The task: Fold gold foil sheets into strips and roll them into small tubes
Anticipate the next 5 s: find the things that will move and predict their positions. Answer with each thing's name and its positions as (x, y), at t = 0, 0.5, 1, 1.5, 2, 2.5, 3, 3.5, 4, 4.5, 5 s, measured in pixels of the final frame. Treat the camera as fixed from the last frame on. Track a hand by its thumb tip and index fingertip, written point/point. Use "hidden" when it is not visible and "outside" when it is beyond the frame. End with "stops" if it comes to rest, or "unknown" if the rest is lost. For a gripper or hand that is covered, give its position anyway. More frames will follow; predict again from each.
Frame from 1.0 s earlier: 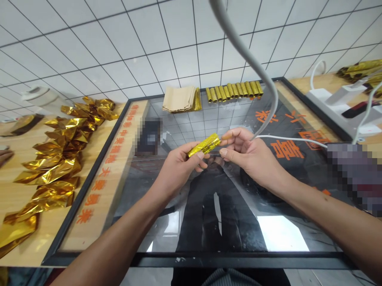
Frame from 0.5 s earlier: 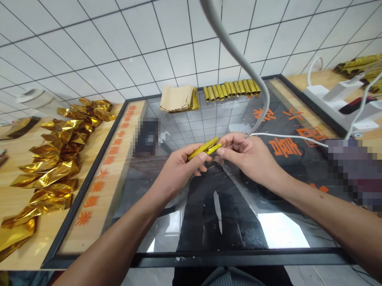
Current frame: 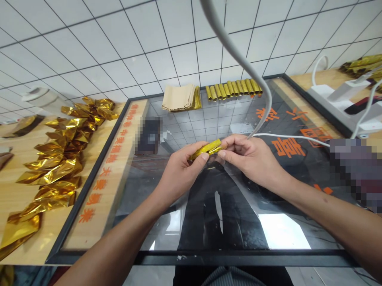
small rolled gold foil sheet: (207, 150) (211, 151) (212, 152) (213, 152) (214, 153) (213, 156) (213, 159) (212, 160) stops
left hand: (210, 155)/(217, 145) (211, 157)/(218, 148) (214, 160)/(218, 151) (215, 163)/(219, 153) (216, 164)/(219, 154) (218, 163)/(222, 159) (213, 161)/(218, 167) (212, 164)/(215, 171) stops
right hand: (218, 152)/(219, 153) (217, 156)/(218, 148) (220, 157)/(217, 146) (219, 156)/(216, 144) (220, 157)/(215, 147) (221, 156)/(216, 151) (222, 152)/(220, 154) stops

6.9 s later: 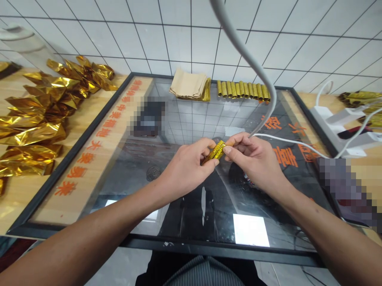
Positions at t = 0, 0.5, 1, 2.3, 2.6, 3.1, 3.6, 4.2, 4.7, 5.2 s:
small rolled gold foil sheet: (217, 151) (216, 150) (213, 148) (220, 137) (218, 139) (218, 141) (217, 142) stops
left hand: (215, 162)/(217, 157) (213, 156)/(221, 153) (214, 154)/(218, 144) (211, 138)/(200, 135) (211, 138)/(199, 139) (212, 139)/(202, 145) (209, 139)/(199, 149) (211, 138)/(202, 145) (211, 143)/(203, 148) (209, 143)/(201, 149)
right hand: (221, 149)/(226, 150) (221, 150)/(219, 143) (224, 147)/(226, 142) (226, 145)/(226, 137) (224, 147)/(224, 138) (224, 146)/(223, 139) (224, 148)/(221, 140) (223, 149)/(220, 142) (224, 148)/(222, 141) (222, 151)/(218, 144)

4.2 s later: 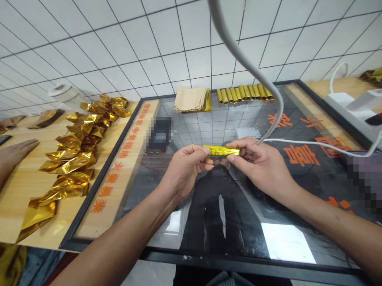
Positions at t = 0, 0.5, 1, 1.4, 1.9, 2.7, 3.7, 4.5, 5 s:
left hand: (215, 147)/(208, 155) (217, 152)/(210, 158) (214, 152)/(207, 159) (217, 152)/(210, 157) (219, 155)/(208, 154) (217, 154)/(210, 146) (215, 153)/(210, 146) (215, 154)/(211, 150) (217, 153)/(214, 146)

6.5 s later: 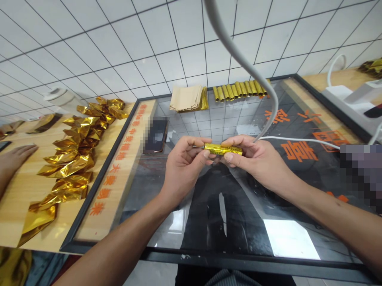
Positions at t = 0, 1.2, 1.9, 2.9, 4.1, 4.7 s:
left hand: (214, 150)/(204, 147) (216, 151)/(207, 150) (214, 153)/(210, 155) (213, 155)/(207, 148) (214, 156)/(210, 152) (212, 155)/(209, 148)
right hand: (222, 156)/(222, 149) (222, 155)/(218, 147) (224, 156)/(221, 149) (221, 159)/(216, 151) (223, 163)/(216, 155) (222, 161)/(217, 152)

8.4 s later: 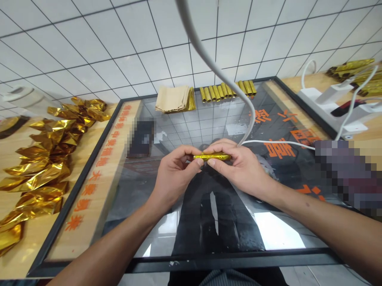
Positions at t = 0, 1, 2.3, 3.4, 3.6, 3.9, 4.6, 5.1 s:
left hand: (206, 159)/(203, 156) (207, 159)/(205, 158) (200, 154)/(192, 151) (202, 155)/(201, 157) (202, 155)/(199, 158) (201, 156)/(196, 160) (201, 157)/(197, 148) (201, 157)/(198, 153)
right hand: (209, 160)/(203, 156) (210, 159)/(205, 159) (212, 156)/(208, 144) (211, 159)/(204, 150) (211, 159)/(204, 151) (210, 161)/(200, 154) stops

